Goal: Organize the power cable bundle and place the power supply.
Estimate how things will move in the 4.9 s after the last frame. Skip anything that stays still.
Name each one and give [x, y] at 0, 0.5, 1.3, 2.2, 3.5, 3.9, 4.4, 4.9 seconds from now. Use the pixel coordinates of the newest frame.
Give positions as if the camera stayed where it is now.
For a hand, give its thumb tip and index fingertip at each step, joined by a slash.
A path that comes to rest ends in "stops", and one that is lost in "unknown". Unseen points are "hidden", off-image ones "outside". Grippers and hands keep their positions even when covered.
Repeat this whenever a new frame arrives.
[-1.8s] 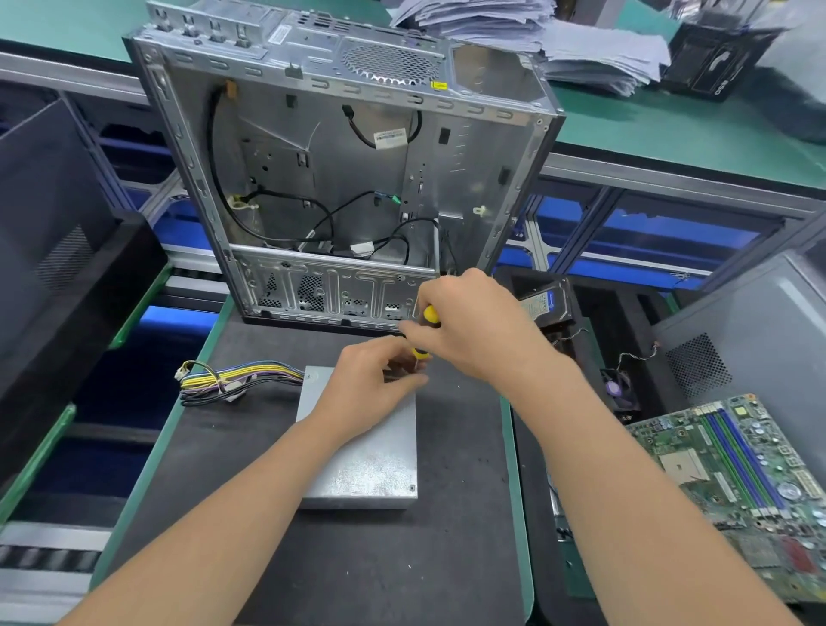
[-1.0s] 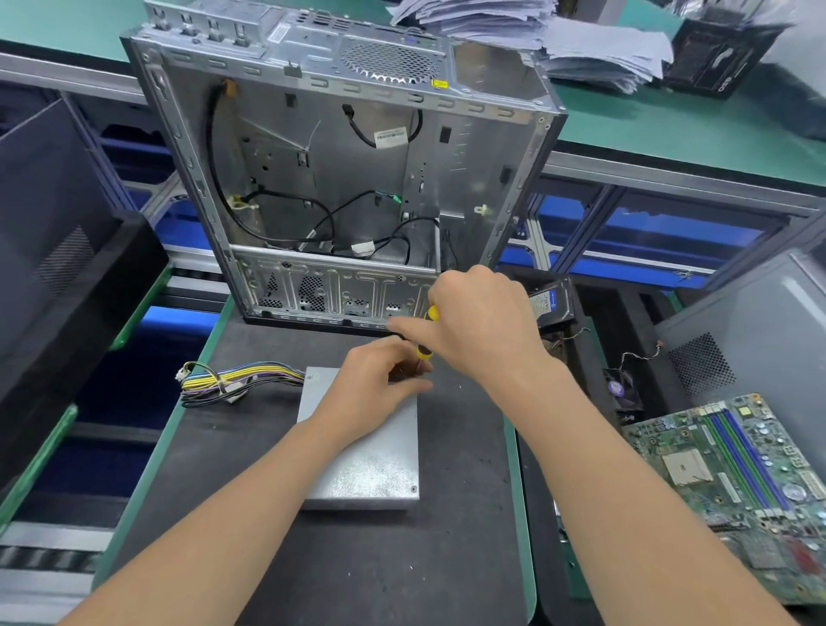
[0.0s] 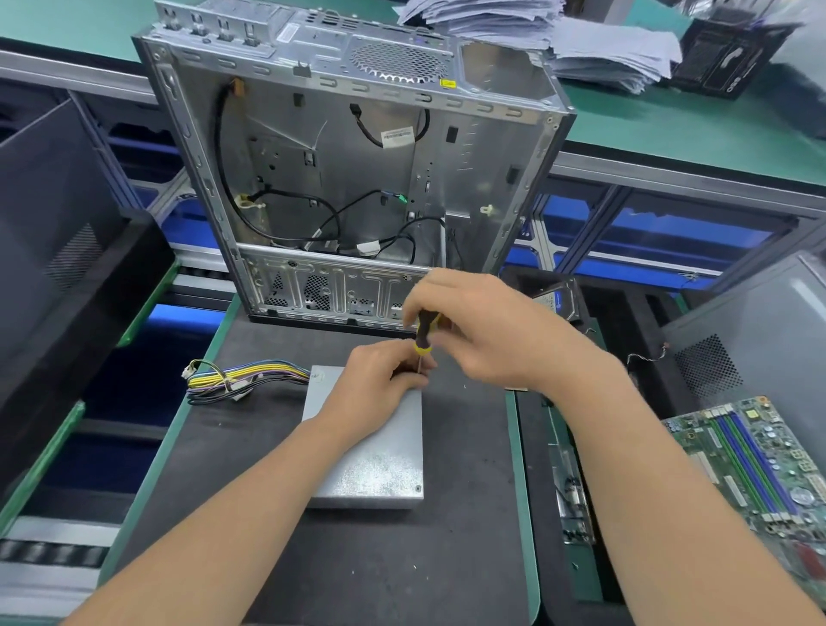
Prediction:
yellow and black screwdriver: [423, 336] [431, 335] [537, 321] [620, 434] stops
left hand: [418, 379]/[429, 370] [428, 377]/[422, 367] [452, 376]/[444, 355] [566, 508]/[568, 509] [577, 527]/[576, 518] [568, 510]/[567, 512] [582, 522]/[576, 517] [575, 521]/[571, 515]
right hand: [432, 339]/[414, 328] [411, 300]/[464, 316] [517, 321]/[532, 321] [641, 457]/[622, 453] stops

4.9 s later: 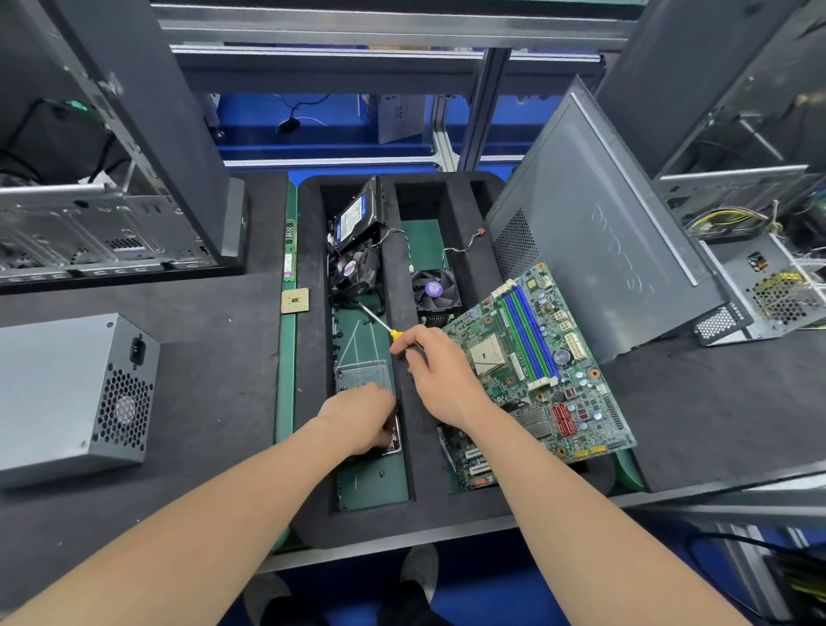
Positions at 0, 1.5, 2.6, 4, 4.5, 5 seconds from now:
yellow and black screwdriver: [394, 333] [330, 271] outside outside [6, 294] [8, 354]
small dark screw: hidden hidden outside outside [41, 379] [65, 432]
left hand: [379, 430]/[376, 426] [249, 312]/[260, 319] outside outside [35, 376]/[42, 387] [71, 444]/[62, 437]
right hand: [417, 350]/[396, 351] [349, 283]/[341, 269] [2, 237]/[19, 234] outside outside/[19, 276] outside/[8, 343]

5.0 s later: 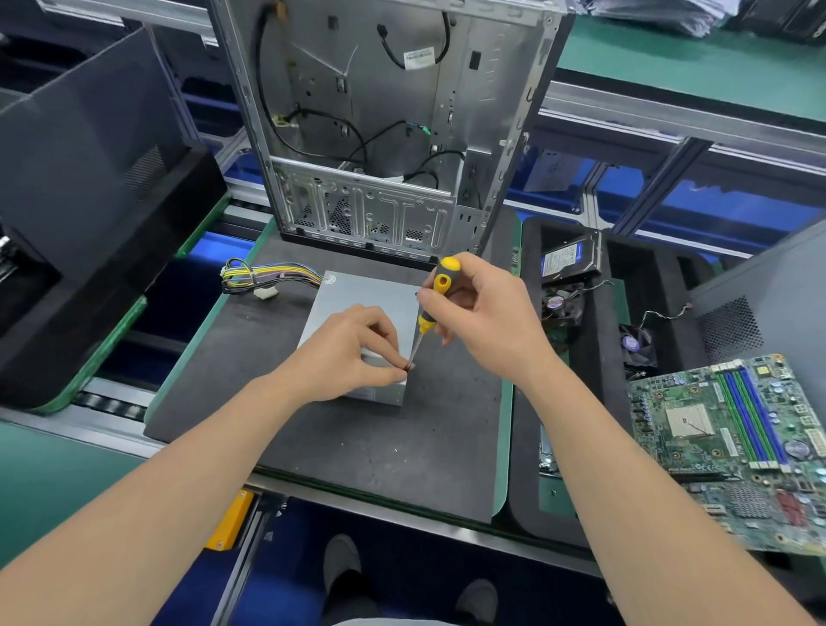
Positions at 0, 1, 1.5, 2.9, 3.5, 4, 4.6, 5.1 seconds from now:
yellow and black screwdriver: [434, 303] [448, 286] [440, 285] [421, 319] [408, 329] [416, 328] [407, 327] [407, 328]
small dark screw: [409, 367] [398, 335] [395, 338] [405, 370] hidden hidden hidden hidden
left hand: [406, 376]/[411, 369] [394, 341]/[400, 337] [390, 341]/[396, 340] [405, 378]/[407, 366] [401, 368]/[403, 357] [399, 365]/[405, 357] [401, 360]/[410, 363] [399, 368]/[410, 361]
right hand: [426, 294]/[435, 296] [452, 271]/[459, 272] [442, 270]/[446, 266] [408, 323]/[425, 315] [395, 312]/[414, 301] [388, 298]/[439, 290] [393, 323]/[393, 315] [383, 312]/[417, 304]

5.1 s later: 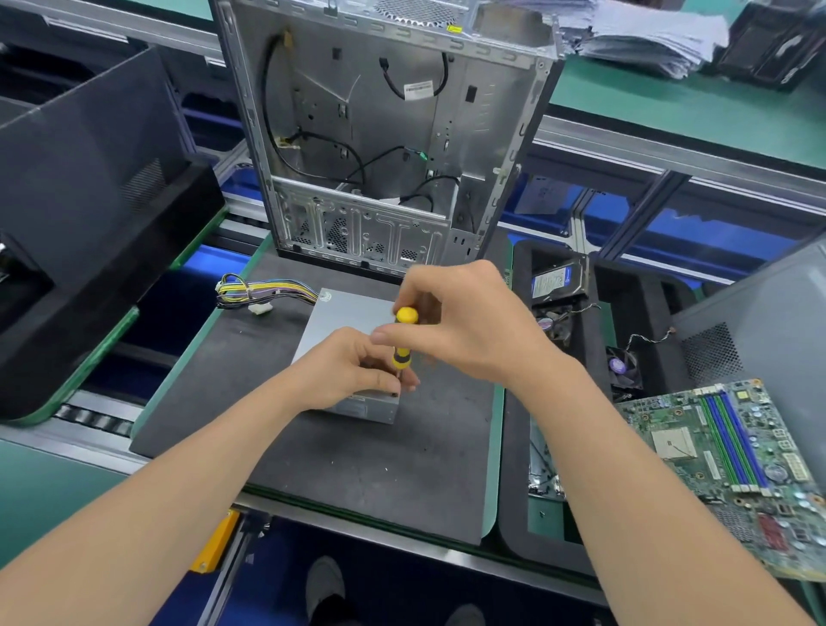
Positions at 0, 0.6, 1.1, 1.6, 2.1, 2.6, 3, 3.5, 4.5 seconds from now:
yellow and black screwdriver: [403, 348] [409, 334] [397, 344] [404, 340] [408, 341] [417, 334] [401, 335] [398, 337] [585, 394]
left hand: [392, 387]/[403, 380] [396, 387]/[400, 381] [397, 388]/[409, 383] [396, 391]/[407, 383] [403, 391]/[405, 373] [402, 390]/[408, 385] [401, 386]/[412, 385] [400, 390]/[411, 375] [535, 460]/[539, 461]
right hand: [379, 332]/[413, 325] [380, 334]/[387, 332] [394, 336]/[388, 325] [387, 341]/[418, 324] [375, 336]/[423, 323] [383, 350]/[399, 330] [383, 354]/[389, 318] [390, 359]/[395, 327] [600, 413]/[584, 409]

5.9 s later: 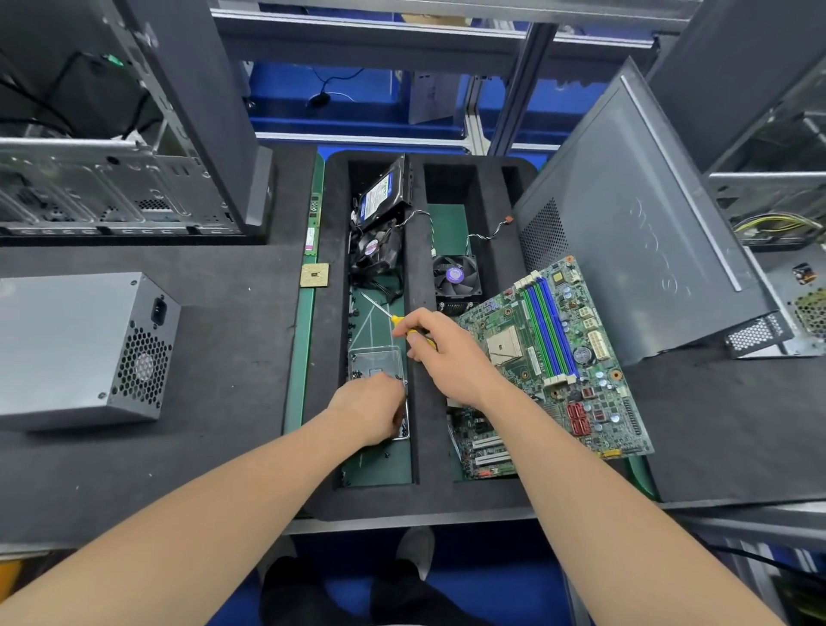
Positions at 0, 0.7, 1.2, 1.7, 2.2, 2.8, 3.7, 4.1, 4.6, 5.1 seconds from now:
yellow and black screwdriver: [395, 320] [401, 295] [166, 207] outside outside outside outside outside outside outside
small dark screw: hidden hidden [72, 248] outside outside outside outside outside hidden hidden
left hand: [388, 412]/[386, 407] [370, 348]/[364, 338] [30, 251]/[51, 239] outside outside outside outside outside outside outside
right hand: [414, 332]/[397, 335] [416, 312]/[414, 301] [179, 189]/[176, 195] outside outside outside outside outside outside outside

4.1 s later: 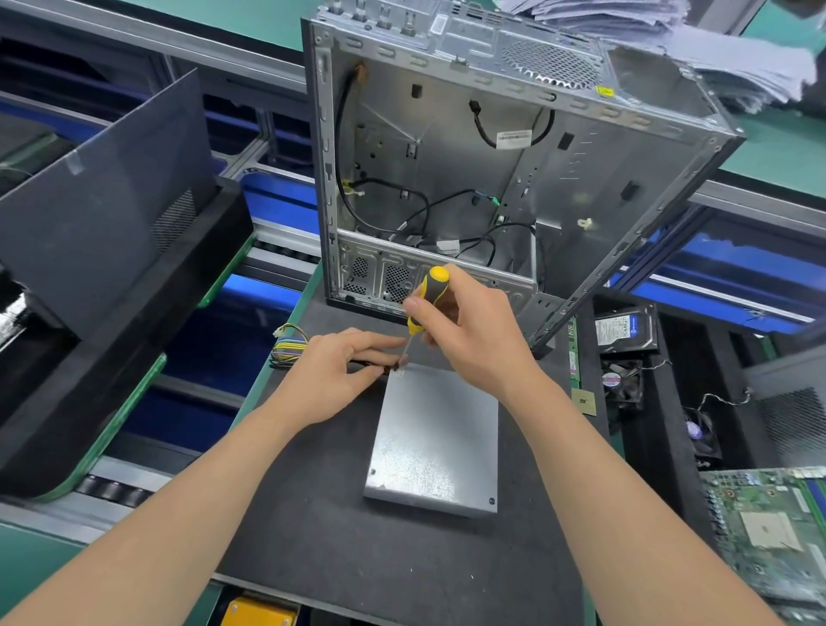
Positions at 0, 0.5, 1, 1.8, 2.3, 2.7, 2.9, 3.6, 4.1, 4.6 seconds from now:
yellow and black screwdriver: [421, 310] [414, 308] [414, 314] [408, 323] [414, 310] [418, 315] [413, 324] [419, 318] [410, 324] [409, 317]
left hand: [376, 369]/[403, 339] [406, 368]/[404, 351] [411, 374]/[408, 360] [400, 364]/[407, 359] [416, 346]/[426, 338] [420, 342]/[425, 319] [402, 331]/[422, 310] [417, 332]/[423, 312] [404, 315]/[433, 327] [415, 314]/[427, 314]
right hand: [409, 298]/[421, 305] [382, 308]/[434, 311] [377, 297]/[434, 305] [411, 323]/[398, 316] [401, 313]/[408, 307] [388, 284]/[448, 306] [398, 313]/[397, 301] [387, 299]/[438, 301] [413, 306]/[396, 299] [414, 305]/[396, 300]

